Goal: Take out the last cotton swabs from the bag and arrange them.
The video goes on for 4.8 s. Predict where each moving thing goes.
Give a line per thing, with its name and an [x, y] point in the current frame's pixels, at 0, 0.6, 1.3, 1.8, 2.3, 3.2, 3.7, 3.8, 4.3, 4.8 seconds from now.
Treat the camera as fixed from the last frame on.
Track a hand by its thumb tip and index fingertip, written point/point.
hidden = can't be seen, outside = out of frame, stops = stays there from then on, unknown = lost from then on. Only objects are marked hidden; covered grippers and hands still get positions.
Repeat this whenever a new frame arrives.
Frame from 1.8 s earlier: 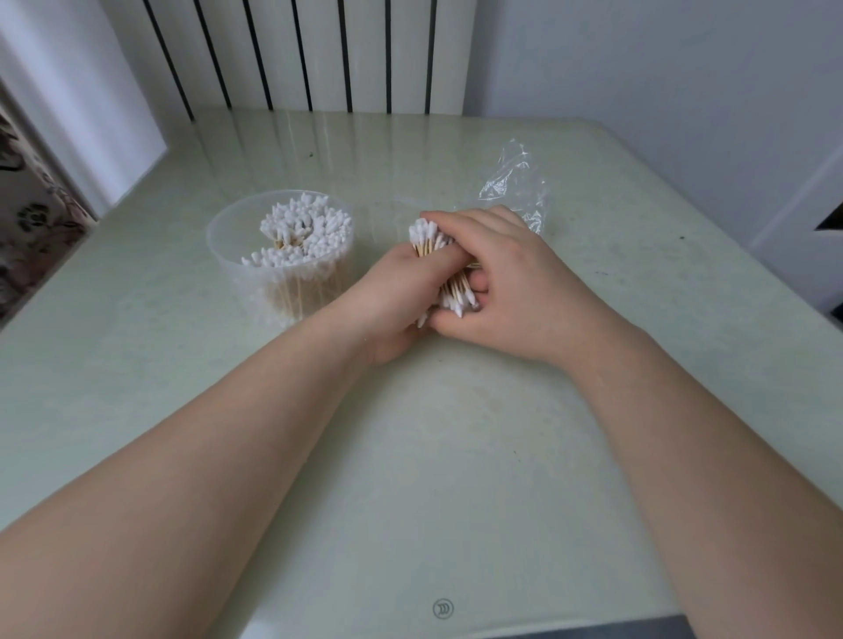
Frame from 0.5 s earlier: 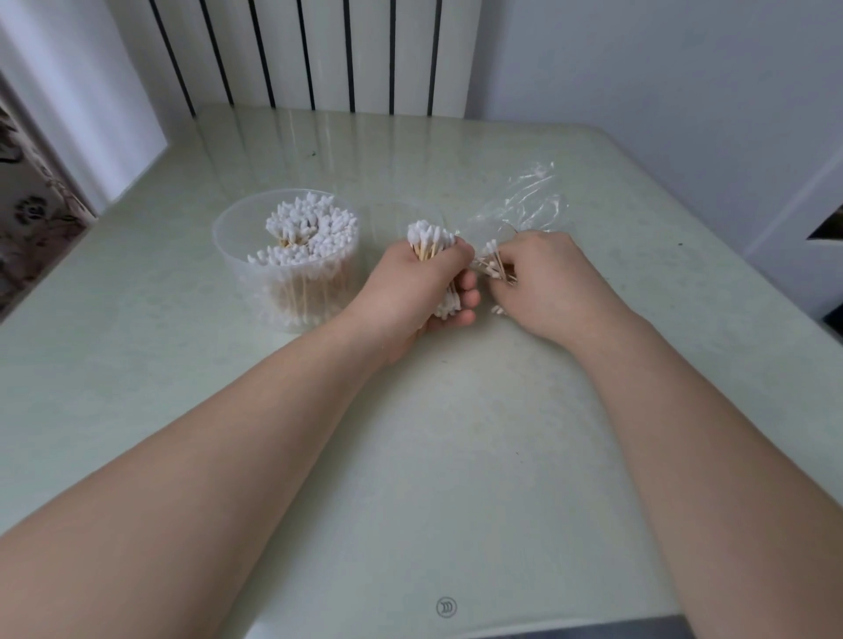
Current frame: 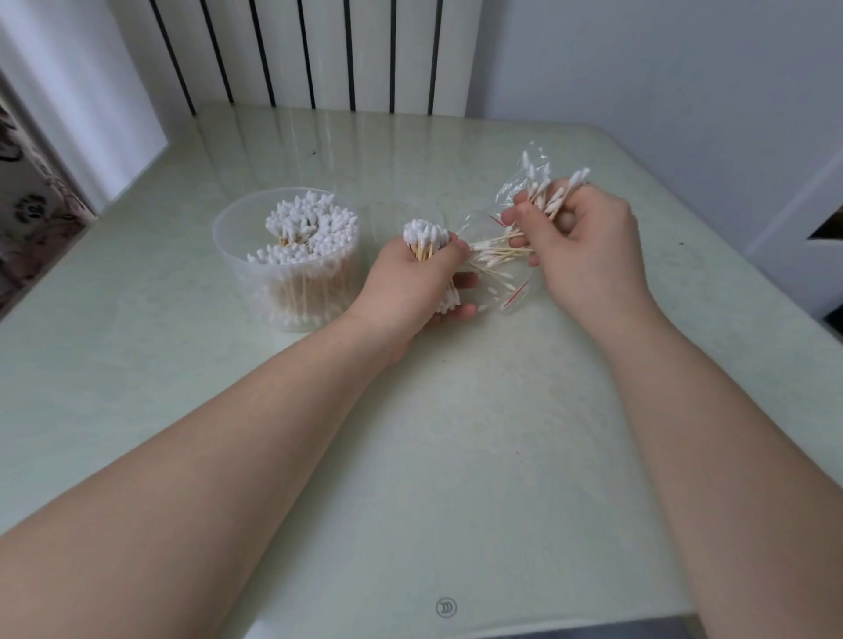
bundle of cotton swabs: [432, 264] [450, 264] [450, 266] [435, 267] [431, 259] [438, 259] [421, 255] [421, 255] [408, 260] [440, 266]
clear plastic bag: [511, 227] [528, 205] stops
left hand: [466, 245]/[469, 249] [488, 264]/[494, 258] [480, 273]/[494, 266] [462, 248]/[462, 271] [467, 231]/[477, 248] [487, 247]/[473, 263] [444, 227]/[449, 239] [448, 227]/[445, 244] [431, 224]/[436, 245] [468, 243]/[481, 270]
right hand: [520, 206]/[516, 206] [483, 240]/[483, 235] [503, 216]/[499, 219] [530, 188]/[524, 187] [475, 255]/[463, 228] [474, 263]/[472, 201] [519, 232]/[485, 228] [514, 232]/[494, 216] [466, 272]/[449, 263] [478, 241]/[480, 265]

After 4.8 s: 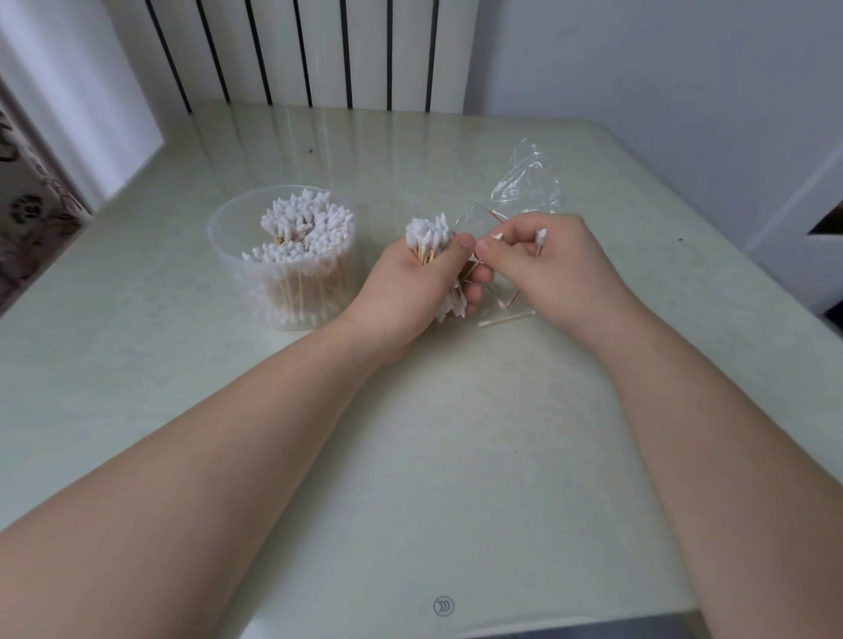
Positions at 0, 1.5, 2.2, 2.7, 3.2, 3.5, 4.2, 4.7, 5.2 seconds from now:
bundle of cotton swabs: [437, 264] [423, 256] stops
clear plastic bag: [520, 195] [520, 195] [513, 210] stops
left hand: [466, 239]/[478, 267] [449, 233]/[452, 241] [454, 235]/[456, 244] [452, 232]/[455, 239] [445, 226]/[458, 238] [430, 241]/[439, 222] [453, 229]/[459, 238] [448, 238]/[450, 237] [449, 230]/[452, 239]
right hand: [475, 238]/[477, 262] [497, 321]/[466, 286] [494, 271]/[487, 265] [489, 231]/[491, 218] [488, 241]/[481, 227] [515, 248]/[490, 218] [503, 257]/[488, 236] [507, 265]/[501, 266] [485, 304]/[476, 307]

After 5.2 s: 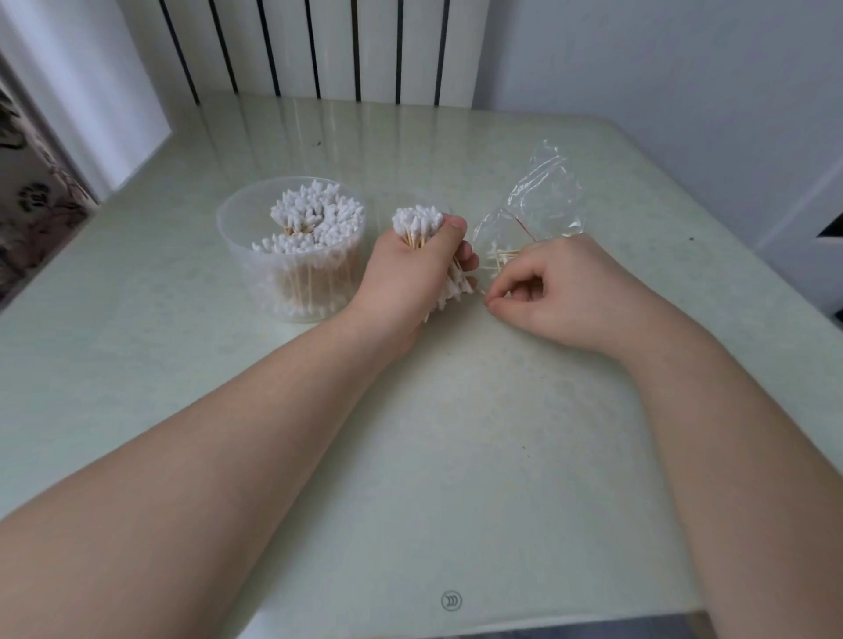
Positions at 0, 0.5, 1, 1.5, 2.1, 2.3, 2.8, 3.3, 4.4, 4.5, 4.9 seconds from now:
bundle of cotton swabs: [429, 253] [431, 254] [434, 250] [436, 256] [443, 257] [442, 258] [454, 257] [458, 258] [450, 261] stops
clear plastic bag: [536, 211] [536, 211] [536, 211] [555, 206] [528, 200] [512, 216] [536, 188] stops
left hand: [459, 224]/[463, 233] [461, 224]/[463, 232] [476, 226]/[474, 241] [464, 228]/[467, 234] [475, 232]/[477, 242] [470, 234]/[474, 243] [485, 248]/[504, 256] [482, 256]/[483, 266] [487, 244]/[494, 250] [489, 250]/[492, 255] [488, 260]/[490, 266]
right hand: [494, 299]/[485, 302] [499, 297]/[502, 306] [478, 257]/[475, 267] [498, 268]/[510, 249] [500, 246]/[499, 254] [523, 206]/[517, 213] [500, 212]/[496, 216] [553, 182]/[544, 188] [491, 228]/[484, 204] [489, 223]/[478, 211] [479, 268]/[464, 195]

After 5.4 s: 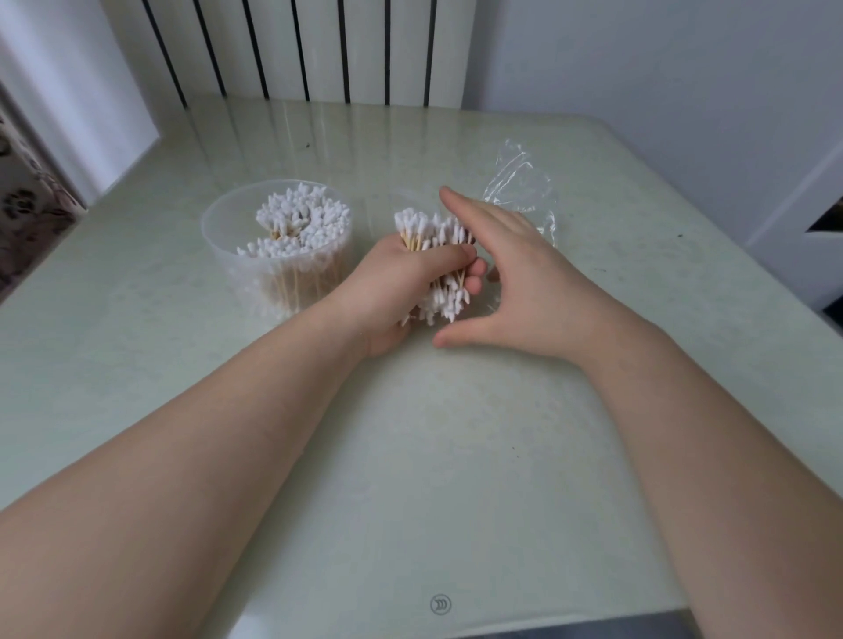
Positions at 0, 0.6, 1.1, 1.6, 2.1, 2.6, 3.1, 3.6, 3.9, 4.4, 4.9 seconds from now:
clear plastic bag: [520, 191] [520, 191] [528, 206] [523, 211] [523, 211] [515, 211] [516, 210] [518, 214] [521, 205] [521, 215] [522, 216]
left hand: [471, 259]/[478, 264] [478, 261]/[485, 257] [467, 237]/[460, 257] [470, 257]/[475, 264] [469, 256]/[467, 259] [469, 256]/[469, 260] [470, 254]/[466, 255] [468, 250]/[461, 250] [463, 245]/[457, 245] [465, 248]/[461, 252] [461, 244]/[457, 245]
right hand: [436, 337]/[441, 201] [427, 313]/[431, 194] [516, 276]/[505, 249] [506, 281]/[479, 278] [496, 278]/[492, 260] [475, 281]/[482, 271] [482, 284]/[484, 283] [488, 285]/[492, 291] [499, 253]/[501, 262] [503, 284]/[484, 283] [501, 281]/[499, 286]

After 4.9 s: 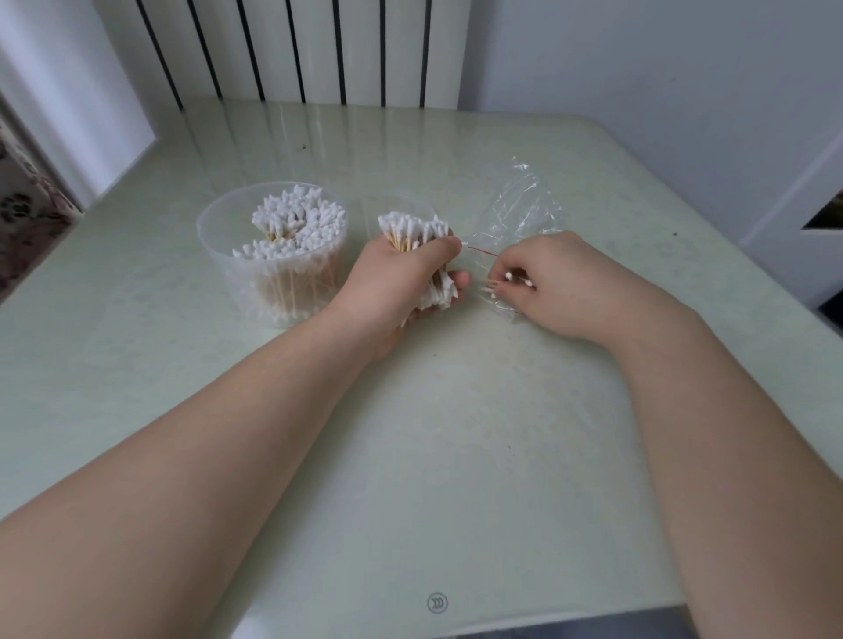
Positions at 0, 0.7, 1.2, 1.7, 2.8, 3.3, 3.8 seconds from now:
bundle of cotton swabs: [420, 257] [442, 265] [440, 264] [441, 262] [439, 261] [438, 262] [426, 254]
clear plastic bag: [516, 216] [518, 206] [513, 202] [502, 238] [519, 229] [511, 251] [537, 199]
left hand: [456, 245]/[452, 245] [475, 265]/[477, 265] [470, 264]/[470, 273] [463, 262]/[455, 276] [467, 257]/[470, 268] [470, 257]/[465, 261] [469, 240]/[462, 254]
right hand: [496, 280]/[495, 286] [494, 256]/[488, 261] [491, 250]/[484, 248] [515, 193]/[518, 183] [478, 230]/[478, 225] [496, 206]/[490, 211] [476, 236]/[470, 242]

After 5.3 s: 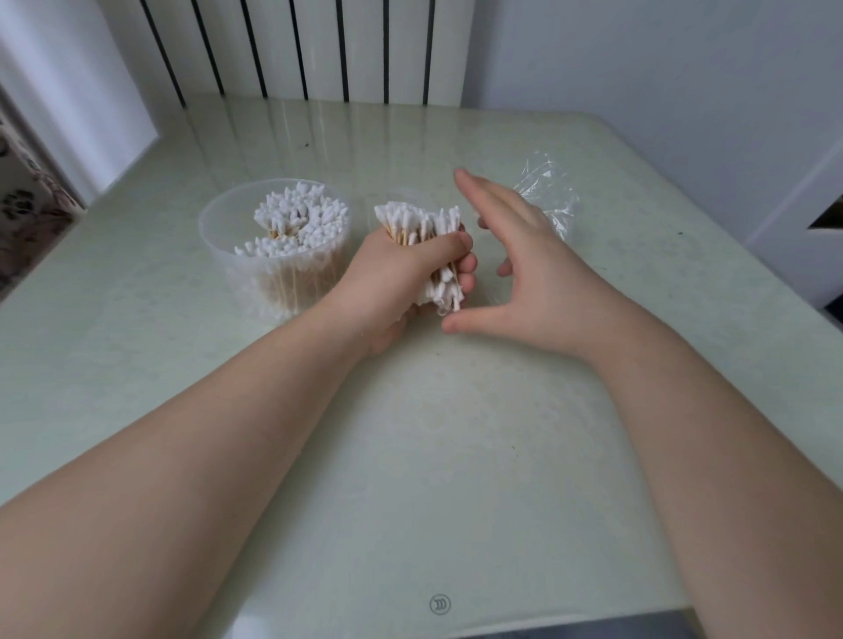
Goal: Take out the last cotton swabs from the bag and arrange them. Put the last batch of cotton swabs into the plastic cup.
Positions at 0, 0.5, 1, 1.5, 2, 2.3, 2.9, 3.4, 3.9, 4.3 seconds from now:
bundle of cotton swabs: [428, 254] [437, 259] [441, 264] [441, 262] [424, 250] [430, 254] [474, 280] [474, 273] [458, 255] [453, 251]
left hand: [465, 246]/[465, 247] [481, 248]/[491, 252] [488, 257]/[498, 252] [483, 265]/[490, 255] [470, 232]/[470, 234] [470, 244]/[472, 250] [498, 301]/[435, 148] [502, 304]/[499, 230] [408, 181]/[460, 192] [408, 178]/[462, 187]
right hand: [442, 324]/[451, 188] [438, 319]/[436, 207] [428, 343]/[430, 193] [431, 307]/[412, 209] [439, 314]/[452, 180] [478, 277]/[451, 198] [475, 236]/[469, 252] [476, 221]/[470, 256] [481, 203]/[444, 217] [471, 197]/[472, 237]

